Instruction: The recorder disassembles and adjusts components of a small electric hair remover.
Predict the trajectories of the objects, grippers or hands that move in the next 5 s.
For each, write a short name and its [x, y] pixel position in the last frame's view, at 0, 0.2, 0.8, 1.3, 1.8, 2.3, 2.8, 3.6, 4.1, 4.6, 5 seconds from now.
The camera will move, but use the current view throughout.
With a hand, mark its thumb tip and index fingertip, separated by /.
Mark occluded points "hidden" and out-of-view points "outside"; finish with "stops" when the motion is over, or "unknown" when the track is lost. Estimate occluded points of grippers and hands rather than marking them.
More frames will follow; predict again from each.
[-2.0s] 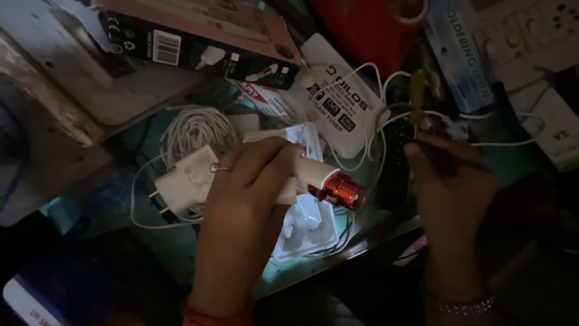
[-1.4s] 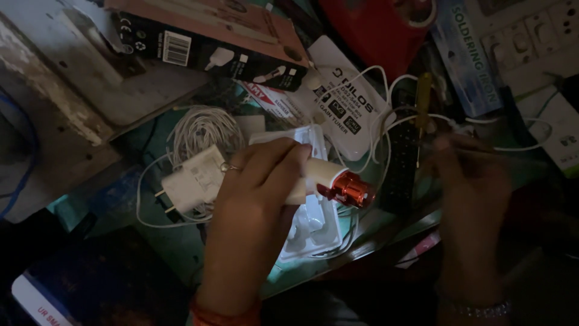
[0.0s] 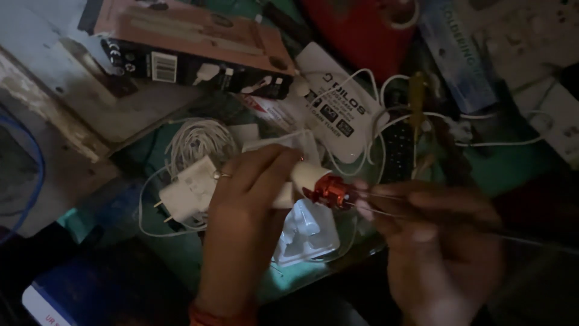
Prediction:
white hair remover body with red collar: [308, 178] [306, 180] [325, 176] [330, 179] [332, 183] [333, 182] [328, 179] [320, 169] [313, 168] [312, 172] [316, 176]
long metal tweezers: [443, 221] [427, 233] [446, 277] [453, 290] [468, 302] [459, 221] [525, 211] [444, 172] [558, 204] [464, 262] [464, 307]
left hand: [293, 195]/[294, 152] [297, 192]/[295, 153] [310, 194]/[321, 144] [323, 188]/[329, 150] [309, 197]/[327, 152] [310, 198]/[325, 156] [316, 196]/[319, 149] [305, 181]/[306, 141] [289, 176]/[299, 139] [281, 177]/[295, 139] [286, 173]/[297, 141]
right hand: [419, 215]/[417, 195] [403, 233]/[400, 207] [404, 253]/[408, 225] [398, 249]/[410, 234] [411, 256]/[420, 239] [437, 207]/[417, 200] [452, 184]/[452, 171] [411, 160]/[423, 147] [505, 178]/[516, 160] [428, 253]/[437, 228] [425, 279]/[426, 236]

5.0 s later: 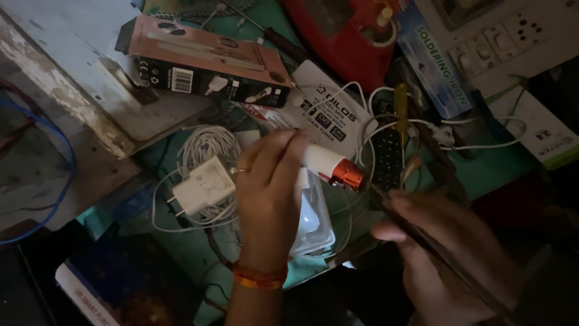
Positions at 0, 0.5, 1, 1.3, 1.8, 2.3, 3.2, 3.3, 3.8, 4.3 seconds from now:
white hair remover body with red collar: [319, 160] [324, 161] [326, 164] [322, 164] [300, 155] [304, 157] [305, 164] [310, 166] [317, 169] [319, 167]
long metal tweezers: [434, 249] [456, 208] [430, 182] [427, 182] [471, 165] [469, 173] [472, 211] [470, 213] [445, 241] [432, 245]
left hand: [295, 160]/[304, 132] [290, 168]/[308, 132] [294, 168]/[313, 135] [302, 159]/[307, 135] [287, 156]/[284, 126] [288, 158]/[289, 130] [295, 168]/[293, 133] [296, 171]/[299, 132] [298, 174]/[306, 137] [304, 175]/[309, 137]
right hand: [404, 229]/[405, 200] [410, 208]/[411, 188] [409, 179]/[407, 175] [419, 176]/[409, 180] [424, 170]/[433, 164] [433, 178]/[444, 167] [458, 213]/[460, 189] [456, 225]/[460, 200] [423, 248]/[438, 222] [408, 238]/[409, 227]

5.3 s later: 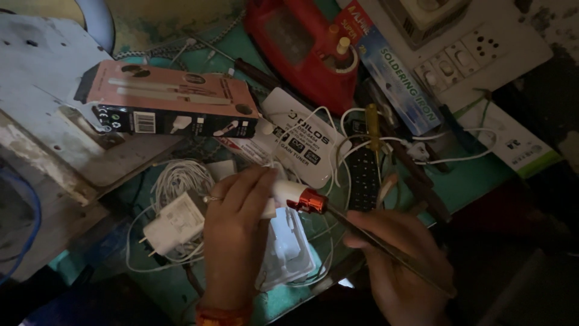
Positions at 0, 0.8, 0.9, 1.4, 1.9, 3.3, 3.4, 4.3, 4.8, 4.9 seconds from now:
white hair remover body with red collar: [288, 194] [291, 195] [290, 196] [286, 193] [282, 193] [291, 198] [288, 196] [258, 180] stops
long metal tweezers: [389, 251] [411, 217] [404, 210] [404, 203] [445, 226] [425, 219] [417, 210] [430, 159] [396, 163] [387, 169]
left hand: [264, 209]/[271, 170] [270, 208]/[275, 171] [271, 207]/[276, 171] [268, 206]/[272, 169] [269, 203]/[268, 170] [270, 202]/[275, 171] [269, 204]/[272, 171] [259, 193]/[244, 159] [262, 196]/[243, 160] [263, 195]/[244, 159]
right hand: [363, 234]/[360, 216] [377, 215]/[375, 205] [379, 209]/[376, 202] [397, 201]/[390, 199] [397, 206]/[408, 195] [396, 213]/[389, 227] [408, 201]/[401, 208] [409, 166]/[403, 167] [384, 164]/[394, 158] [371, 173]/[387, 156]

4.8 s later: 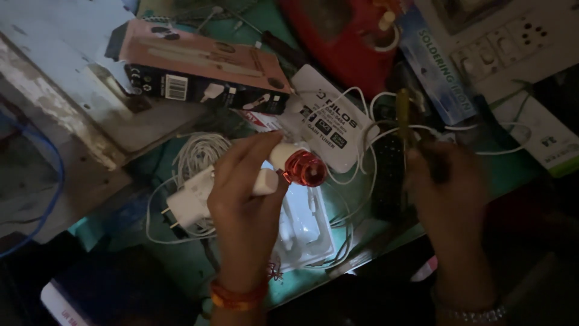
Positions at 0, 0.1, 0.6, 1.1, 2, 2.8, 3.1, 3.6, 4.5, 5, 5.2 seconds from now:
white hair remover body with red collar: [288, 159] [288, 158] [346, 195] [357, 195] [342, 182] [340, 182] [337, 183] [337, 181] [329, 184] [324, 185] [324, 186]
long metal tweezers: [425, 156] [417, 161] [392, 146] stops
red conical tip: hidden hidden hidden hidden [431, 178] [393, 190] [389, 186] [385, 184] [372, 189] [367, 192] [367, 192]
left hand: [289, 176]/[274, 137] [290, 176]/[276, 137] [335, 206]/[338, 166] [362, 216]/[354, 176] [337, 201]/[347, 158] [329, 200]/[342, 164] [320, 198]/[337, 162] [306, 197]/[335, 159] [298, 202]/[325, 164] [293, 205]/[319, 164] [294, 202]/[318, 165]
right hand: [413, 155]/[424, 150] [401, 163]/[419, 147] [381, 170]/[347, 162] [386, 185]/[362, 180] [465, 179]/[440, 159] [406, 199]/[398, 172] [402, 193]/[394, 168] [380, 191]/[384, 170] [365, 196]/[373, 174] [363, 198]/[370, 178] [361, 198]/[365, 177]

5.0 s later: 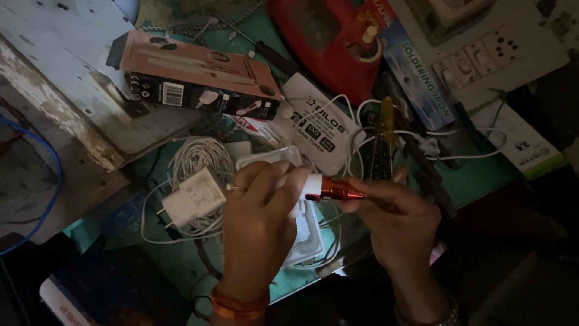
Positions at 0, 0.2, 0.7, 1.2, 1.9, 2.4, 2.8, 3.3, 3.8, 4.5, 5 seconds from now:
left hand: [282, 206]/[305, 166] [283, 204]/[305, 167] [282, 204]/[302, 166] [281, 204]/[301, 168] [278, 209]/[299, 168] [280, 196]/[297, 167] [287, 195]/[301, 167] [288, 195]/[298, 167] [298, 200]/[306, 169] [298, 203]/[305, 169] [293, 201]/[302, 168]
right hand: [350, 200]/[357, 181] [348, 200]/[352, 180] [348, 201]/[355, 180] [348, 202]/[354, 182] [342, 205]/[349, 185] [339, 204]/[348, 184] [341, 197]/[348, 180] [361, 201]/[358, 181] [365, 211]/[365, 186] [363, 199]/[360, 179] [355, 200]/[359, 179]

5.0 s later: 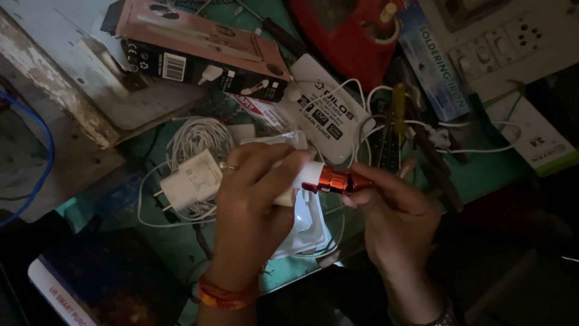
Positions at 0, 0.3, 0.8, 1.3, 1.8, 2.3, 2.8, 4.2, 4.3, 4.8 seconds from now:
white hair remover body with red collar: [310, 176] [310, 175] [305, 176] [304, 179] [305, 179] [306, 178] [310, 179] [297, 176] [302, 174] [292, 168]
red conical tip: [359, 183] [358, 183] [349, 186] [346, 188] [347, 190] [346, 188] [349, 189] [355, 190] [354, 189] [387, 188]
left hand: [294, 185]/[306, 150] [295, 184]/[305, 151] [280, 195]/[300, 154] [275, 196]/[294, 159] [277, 200]/[295, 157] [279, 197]/[299, 158] [282, 192]/[303, 156] [286, 185]/[293, 151] [301, 181]/[302, 151] [306, 176]/[298, 151]
right hand: [358, 188]/[362, 166] [353, 191]/[362, 166] [343, 197]/[354, 173] [339, 198]/[349, 178] [339, 198]/[350, 178] [340, 197]/[354, 179] [342, 196]/[352, 176] [364, 201]/[367, 173] [361, 198]/[358, 174] [409, 193]/[389, 171]

